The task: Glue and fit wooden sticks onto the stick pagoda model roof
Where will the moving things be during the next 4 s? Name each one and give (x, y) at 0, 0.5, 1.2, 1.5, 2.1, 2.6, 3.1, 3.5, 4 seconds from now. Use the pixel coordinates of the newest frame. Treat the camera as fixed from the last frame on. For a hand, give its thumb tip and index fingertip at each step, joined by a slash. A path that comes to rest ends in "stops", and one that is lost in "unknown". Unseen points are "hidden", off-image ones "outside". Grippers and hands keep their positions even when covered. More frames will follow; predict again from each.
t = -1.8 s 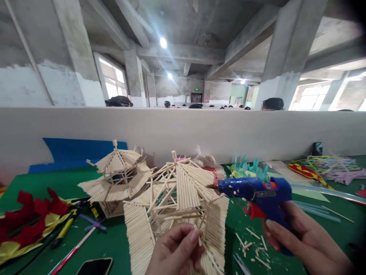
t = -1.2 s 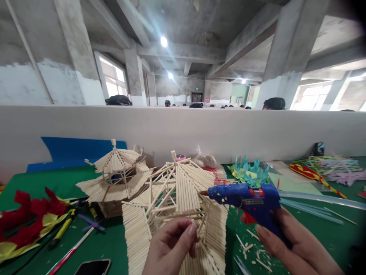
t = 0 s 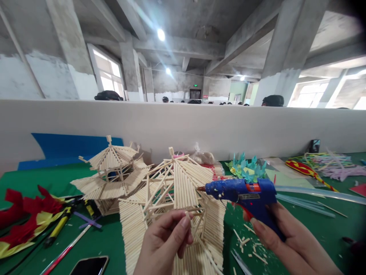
blue hot glue gun: (250, 197) (255, 203) (261, 211) (262, 213) (253, 199) (250, 192) (259, 210) (259, 208) (273, 219)
left hand: (192, 219)/(189, 217) (192, 219)/(190, 218) (192, 212)/(188, 207) (192, 213)/(189, 210) (191, 216)/(190, 215) (189, 216)/(189, 217) (191, 218)/(190, 216) (191, 219)/(189, 217) (190, 223)/(188, 220)
right hand: (253, 221)/(247, 215) (260, 228)/(249, 221) (263, 235)/(255, 224) (264, 241)/(253, 224) (257, 224)/(248, 221) (253, 216)/(244, 205) (260, 237)/(250, 219) (261, 233)/(251, 212) (277, 239)/(272, 236)

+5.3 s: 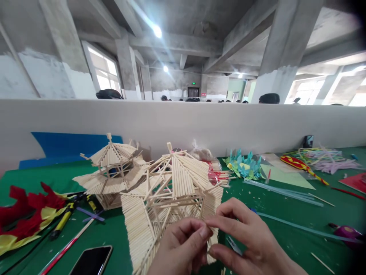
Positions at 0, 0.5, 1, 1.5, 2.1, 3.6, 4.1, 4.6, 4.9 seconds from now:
short wooden stick piece: (206, 227) (200, 196) (193, 187) (196, 184) (194, 183) (195, 179) (195, 178) (195, 178) (197, 183)
left hand: (208, 229)/(209, 234) (196, 211)/(197, 208) (192, 205)/(194, 202) (193, 203)/(197, 199) (197, 201)/(198, 197) (196, 200)/(197, 198) unknown
right hand: (214, 247)/(202, 223) (205, 203)/(198, 189) (199, 193)/(191, 182) (204, 189)/(198, 178) (198, 182)/(194, 180) (197, 183)/(195, 174) (197, 183)/(194, 174) (196, 181)/(194, 174) (204, 185)/(201, 177)

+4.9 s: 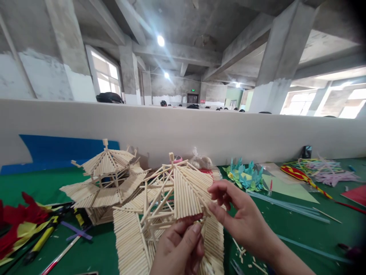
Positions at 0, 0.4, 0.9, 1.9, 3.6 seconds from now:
right hand: (211, 204)/(208, 195) (208, 214)/(200, 211) (207, 213)/(198, 209) (205, 216)/(199, 209) (207, 217)/(201, 199)

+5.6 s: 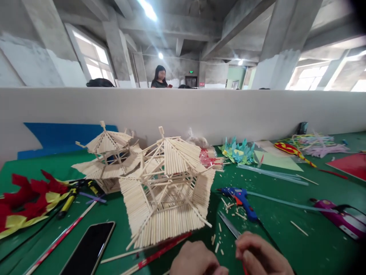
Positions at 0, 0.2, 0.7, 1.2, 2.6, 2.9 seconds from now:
short wooden stick piece: hidden hidden hidden hidden (203, 217) (194, 193)

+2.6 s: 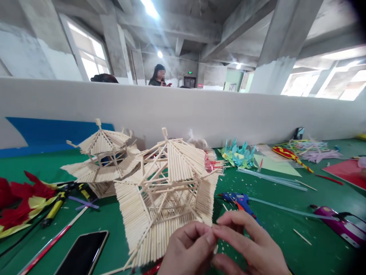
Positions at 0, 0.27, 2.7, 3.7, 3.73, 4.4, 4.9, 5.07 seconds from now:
short wooden stick piece: (214, 231) (204, 204) (194, 174) (198, 176) (198, 176) (201, 180) (210, 187) (208, 191)
left hand: (214, 232)/(216, 239) (205, 200)/(206, 201) (199, 184)/(197, 182) (199, 177)/(196, 196) (199, 177)/(197, 195) (206, 185)/(207, 193) (213, 189)/(213, 192) (209, 192)/(209, 197)
right hand: (218, 256)/(213, 228) (211, 215)/(203, 197) (196, 181)/(194, 168) (201, 179)/(203, 174) (201, 179)/(203, 174) (208, 190)/(200, 178) (219, 198)/(209, 180) (237, 186)/(233, 180)

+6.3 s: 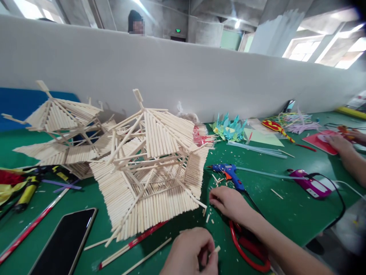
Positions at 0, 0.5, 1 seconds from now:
short wooden stick piece: hidden (225, 198) (191, 172)
right hand: (213, 200)/(212, 204) (226, 191)/(227, 199) (194, 174)/(189, 176)

